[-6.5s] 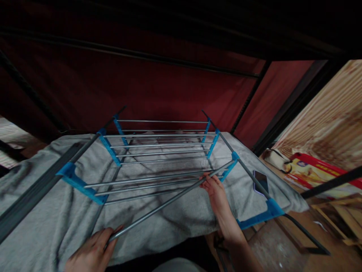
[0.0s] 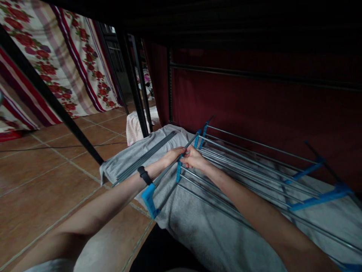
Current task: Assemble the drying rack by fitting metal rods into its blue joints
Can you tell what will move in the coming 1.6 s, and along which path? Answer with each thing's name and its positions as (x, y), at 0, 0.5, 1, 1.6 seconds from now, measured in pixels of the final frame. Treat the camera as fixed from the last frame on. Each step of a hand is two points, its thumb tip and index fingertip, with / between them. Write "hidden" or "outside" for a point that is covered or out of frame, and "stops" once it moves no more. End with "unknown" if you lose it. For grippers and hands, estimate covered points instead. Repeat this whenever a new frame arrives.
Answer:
left hand: (186, 152)/(186, 156) (181, 149)/(185, 157) (177, 185)/(177, 183) (177, 184)/(178, 183)
right hand: (180, 161)/(183, 153) (192, 179)/(186, 170) (224, 228)/(217, 213) (218, 211)/(212, 205)

